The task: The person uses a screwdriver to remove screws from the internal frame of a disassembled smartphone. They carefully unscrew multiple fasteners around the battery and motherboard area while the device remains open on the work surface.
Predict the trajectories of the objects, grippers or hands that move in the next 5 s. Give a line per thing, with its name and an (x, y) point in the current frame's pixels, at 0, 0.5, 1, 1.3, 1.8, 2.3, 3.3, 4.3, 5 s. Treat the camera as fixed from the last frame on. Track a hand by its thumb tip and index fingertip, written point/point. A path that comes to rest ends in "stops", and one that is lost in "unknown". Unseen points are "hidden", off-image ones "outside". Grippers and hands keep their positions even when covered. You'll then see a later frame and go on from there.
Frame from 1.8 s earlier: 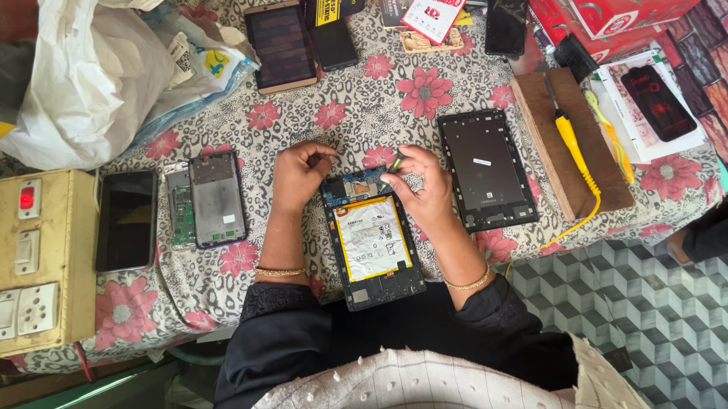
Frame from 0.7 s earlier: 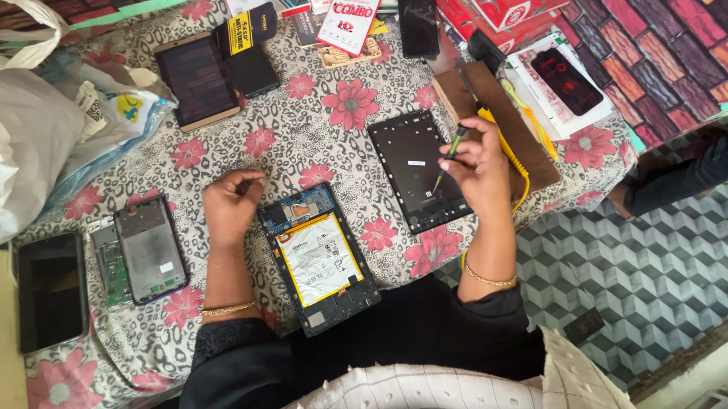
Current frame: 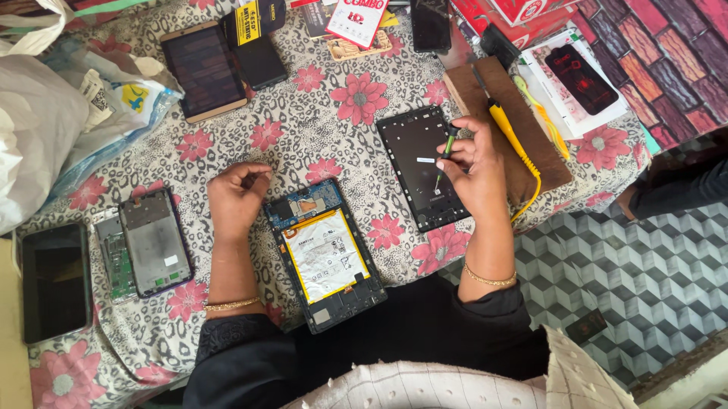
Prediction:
green and black precision screwdriver: (444, 160) (444, 160) (411, 189) (367, 217) (373, 247) (379, 254) (365, 262) stops
left hand: (265, 175)/(268, 167) (266, 175)/(268, 167) (265, 177)/(268, 168) (265, 178)/(268, 169) (258, 198)/(257, 181) (291, 291)/(268, 261) (358, 310)/(311, 276) stops
right hand: (440, 163)/(456, 124) (440, 163)/(458, 125) (409, 192)/(426, 141) (365, 228)/(374, 177) (371, 248)/(386, 202) (380, 252)/(394, 211) (367, 261)/(385, 222) stops

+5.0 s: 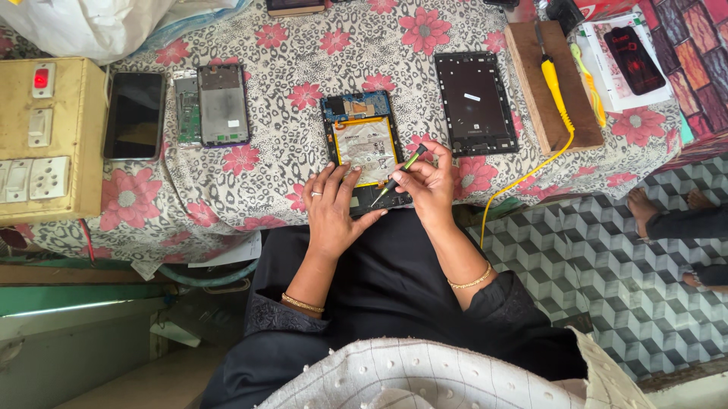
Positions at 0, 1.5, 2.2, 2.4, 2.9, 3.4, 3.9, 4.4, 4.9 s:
green and black precision screwdriver: (397, 176) (400, 176) (402, 177) (401, 180) (399, 182) (398, 183) (381, 191) (384, 187) (394, 184)
left hand: (385, 212)/(356, 170) (379, 213)/(365, 208) (379, 213)/(362, 203) (379, 214)/(365, 203) (379, 213)/(368, 204) (378, 213)/(368, 203) (378, 213)/(363, 197) stops
right hand: (397, 172)/(423, 145) (399, 173)/(426, 144) (401, 177)/(430, 146) (400, 181)/(430, 153) (396, 187)/(425, 159) (393, 188)/(422, 162) (376, 201)/(389, 182) (380, 195)/(396, 171) (383, 190)/(411, 166)

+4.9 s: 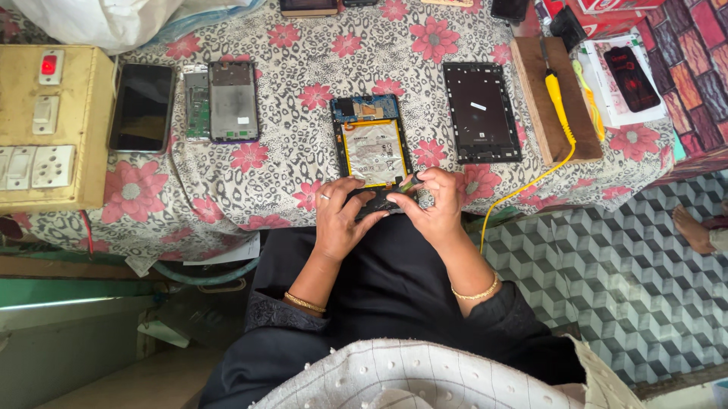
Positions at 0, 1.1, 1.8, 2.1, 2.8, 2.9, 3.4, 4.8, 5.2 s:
green and black precision screwdriver: (402, 189) (402, 191) (401, 185) (393, 188) (388, 188) (387, 190) (383, 188) (391, 184) (391, 185)
right hand: (390, 194)/(420, 171) (391, 193)/(428, 177) (389, 190)/(420, 166) (390, 195)/(406, 171) (387, 197)/(401, 173) (381, 198)/(395, 175) (378, 197)/(395, 171) (384, 196)/(402, 168) (378, 192)/(406, 166)

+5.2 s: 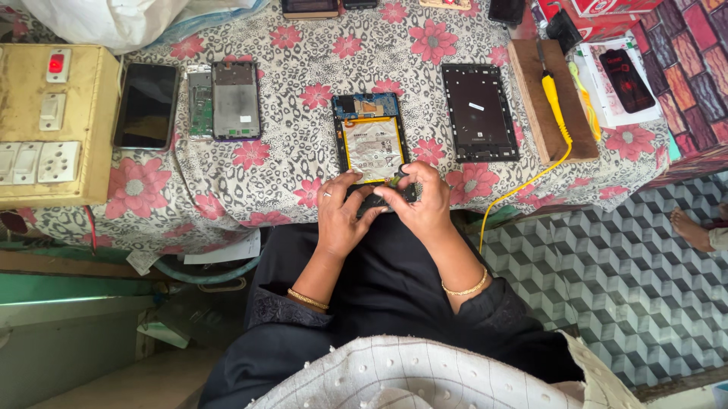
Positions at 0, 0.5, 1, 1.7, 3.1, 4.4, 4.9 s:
green and black precision screwdriver: (392, 184) (395, 183) (390, 188) (395, 181) (542, 150) (494, 113) (430, 142)
left hand: (383, 210)/(370, 188) (383, 210)/(371, 189) (382, 210)/(370, 189) (383, 211)/(368, 189) (377, 207)/(375, 204) (380, 197)/(373, 185) (390, 192)/(382, 174)
right hand: (379, 191)/(407, 164) (382, 191)/(411, 167) (376, 193)/(405, 174) (391, 191)/(414, 168) (529, 149)/(573, 144) (491, 114)/(520, 100) (437, 132)/(456, 110)

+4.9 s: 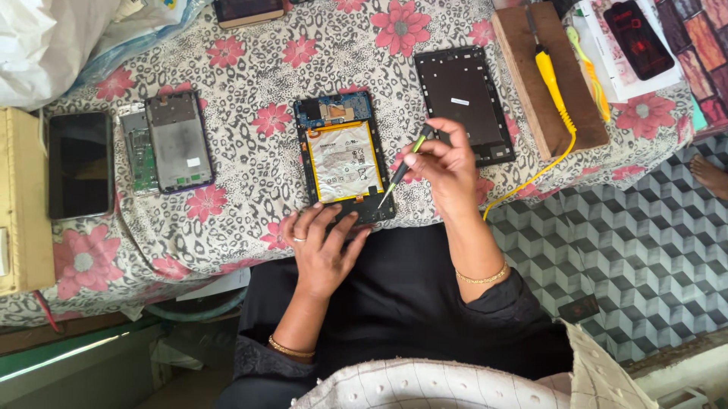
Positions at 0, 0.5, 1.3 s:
green and black precision screwdriver: (404, 167) (397, 171) (423, 156)
right hand: (410, 156)/(429, 124) (403, 160)/(422, 130) (429, 147)/(452, 118)

